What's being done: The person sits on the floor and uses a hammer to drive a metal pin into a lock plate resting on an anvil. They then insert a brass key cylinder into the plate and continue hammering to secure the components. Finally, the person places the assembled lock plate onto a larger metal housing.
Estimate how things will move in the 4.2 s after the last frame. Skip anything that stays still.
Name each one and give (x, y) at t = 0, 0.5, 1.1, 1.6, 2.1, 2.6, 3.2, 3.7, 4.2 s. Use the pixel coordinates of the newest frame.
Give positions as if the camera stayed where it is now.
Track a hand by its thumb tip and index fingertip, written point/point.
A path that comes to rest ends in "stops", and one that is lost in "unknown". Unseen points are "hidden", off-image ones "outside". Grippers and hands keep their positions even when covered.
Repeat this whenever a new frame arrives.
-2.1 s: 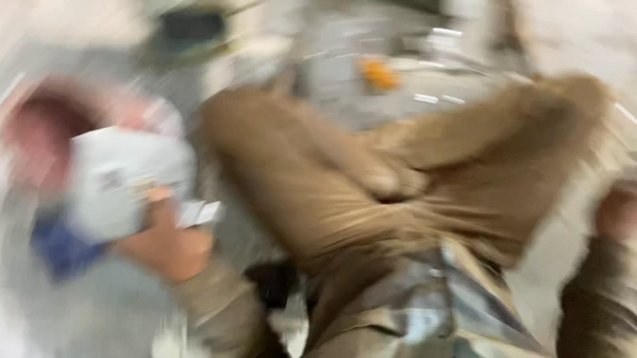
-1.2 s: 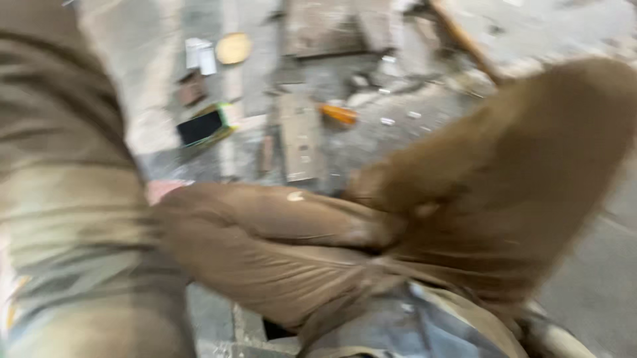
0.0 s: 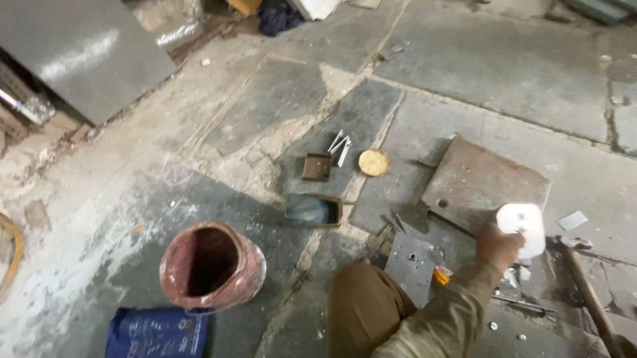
silver lock plate with brass fitting: (522, 229) (470, 190) (445, 200) (441, 207) (458, 221) (464, 222) stops
wooden-handled ball-peen hammer: (587, 293) (587, 293) (587, 293) (587, 293) (579, 250) (551, 215) (532, 217) (520, 214) (520, 213)
small rectangular steel anvil bar: (558, 243) (517, 236) (509, 233) (480, 213) stops
left hand: (523, 234)/(522, 237) (471, 201)/(471, 198) (445, 204)/(446, 196) (441, 213)/(439, 205) (456, 225)/(448, 218) (457, 221)/(449, 222) (458, 209)/(452, 214) stops
right hand: (475, 269)/(493, 232) (480, 259)/(496, 232) (486, 290)/(479, 260) (528, 295)/(541, 278) (557, 299)/(569, 278) (527, 280)/(541, 247) (517, 278)/(522, 240) (510, 273)/(520, 241) (525, 280)/(530, 246)

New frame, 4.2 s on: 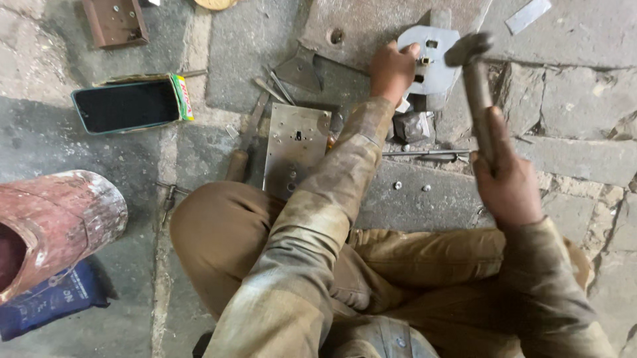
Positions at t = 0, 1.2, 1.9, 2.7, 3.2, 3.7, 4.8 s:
silver lock plate with brass fitting: (425, 61) (425, 60) (425, 65) (423, 67) (419, 62) (423, 46) (428, 42)
wooden-handled ball-peen hammer: (481, 107) (496, 110) (474, 122) (481, 110) (499, 122) (486, 136) (481, 69)
left hand: (418, 43)/(408, 50) (416, 44)/(407, 53) (417, 48)/(407, 54) (415, 48)/(405, 56) (411, 45)/(397, 54) (416, 30)/(402, 38) (421, 24)/(408, 35)
right hand: (477, 158)/(499, 112) (486, 164)/(519, 118) (470, 168)/(492, 123) (475, 156)/(498, 108) (466, 142)/(489, 102) (459, 145)/(493, 111) (471, 122)/(497, 75)

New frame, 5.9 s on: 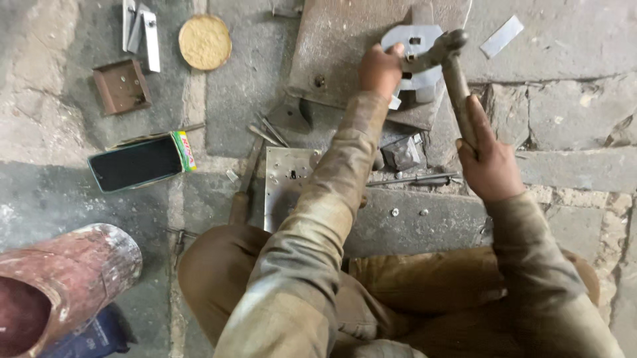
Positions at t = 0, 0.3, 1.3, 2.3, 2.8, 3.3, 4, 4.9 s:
silver lock plate with brass fitting: (411, 58) (413, 59) (413, 57) (415, 59) (410, 60) (437, 163) (431, 81) (420, 66)
wooden-handled ball-peen hammer: (461, 99) (513, 103) (463, 90) (479, 98) (458, 105) (494, 133) (484, 133) (485, 115)
left hand: (402, 44)/(392, 53) (402, 45)/(388, 54) (402, 44)/(391, 55) (404, 43)/(392, 54) (401, 46)/(388, 54) (450, 145)/(438, 147) (430, 67)/(425, 68) (414, 42)/(403, 50)
right hand: (458, 142)/(476, 97) (485, 139)/(533, 106) (466, 140)/(479, 88) (468, 146)/(496, 100) (464, 146)/(475, 105) (455, 153)/(455, 136) (454, 166)/(468, 142) (476, 158)/(502, 112)

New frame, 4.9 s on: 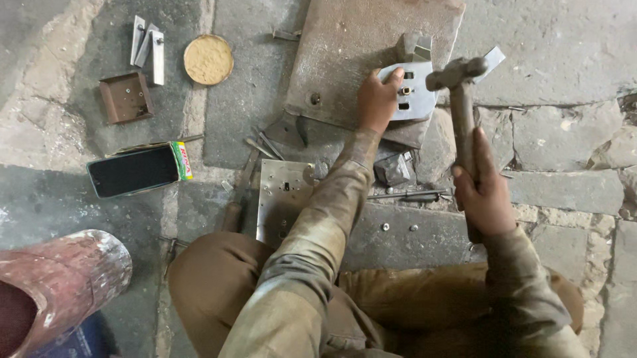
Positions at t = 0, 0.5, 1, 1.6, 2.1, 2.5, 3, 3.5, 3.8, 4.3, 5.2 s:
wooden-handled ball-peen hammer: (465, 134) (454, 120) (504, 128) (460, 125) (484, 129) (481, 129) (549, 116) (499, 128) (509, 111) (537, 135) (469, 125)
right hand: (457, 173)/(479, 132) (453, 161)/(468, 119) (482, 161)/(518, 128) (464, 170)/(476, 127) (482, 183)/(504, 140) (479, 184)/(499, 142) (496, 180)/(545, 138) (467, 170)/(501, 124) (497, 167)/(534, 124) (469, 175)/(489, 134) (461, 161)/(482, 123)

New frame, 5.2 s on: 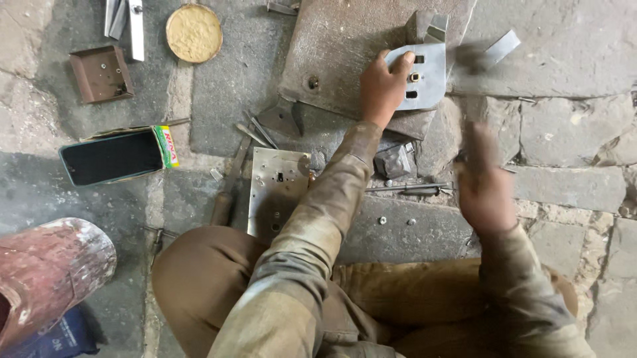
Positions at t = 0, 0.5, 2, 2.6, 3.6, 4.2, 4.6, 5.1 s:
silver lock plate with brass fitting: (415, 77) (413, 78) (409, 74) (416, 75) (402, 27) (433, 26) (433, 11) (420, 4)
wooden-handled ball-peen hammer: (477, 124) (454, 122) (483, 195) (467, 125) (484, 139) (478, 124) (476, 119) (511, 79)
left hand: (410, 54)/(400, 57) (408, 52)/(399, 55) (407, 59)/(397, 57) (413, 56)/(391, 55) (385, 32)/(373, 27) (417, 30)/(408, 16) (421, 37)/(413, 8) (399, 31)/outside
right hand: (467, 162)/(493, 124) (454, 162)/(467, 114) (459, 220)/(482, 192) (455, 160)/(488, 115) (468, 170)/(500, 123) (460, 156)/(495, 110) (460, 151)/(496, 104) (476, 115)/(535, 68)

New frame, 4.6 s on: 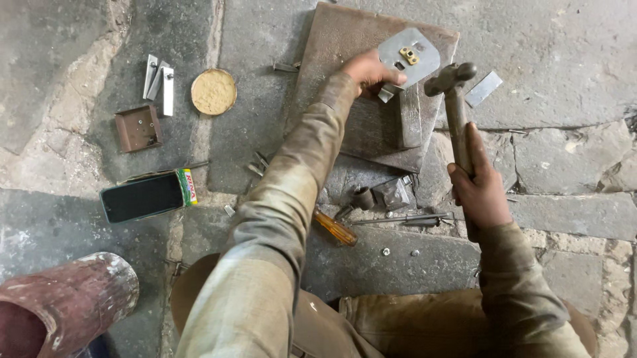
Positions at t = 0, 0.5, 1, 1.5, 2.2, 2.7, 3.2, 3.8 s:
silver lock plate with brass fitting: (408, 58) (397, 54) (402, 55) (397, 54) (395, 97) (394, 96) (392, 101) (396, 92)
wooden-handled ball-peen hammer: (459, 137) (476, 99) (450, 103) (434, 101) (461, 148) (444, 126) (440, 138) (451, 169)
left hand: (402, 79)/(392, 58) (383, 77)/(362, 45) (387, 80)/(372, 55) (378, 76)/(373, 55) (380, 108)/(372, 107) (384, 107)/(368, 112) (370, 123)/(364, 103) (378, 76)/(374, 67)
right hand: (450, 168)/(473, 122) (456, 133)/(491, 86) (446, 135)/(468, 89) (439, 136)/(448, 91) (454, 182)/(474, 136) (440, 158)/(452, 116) (442, 173)/(449, 129) (442, 204)/(461, 157)

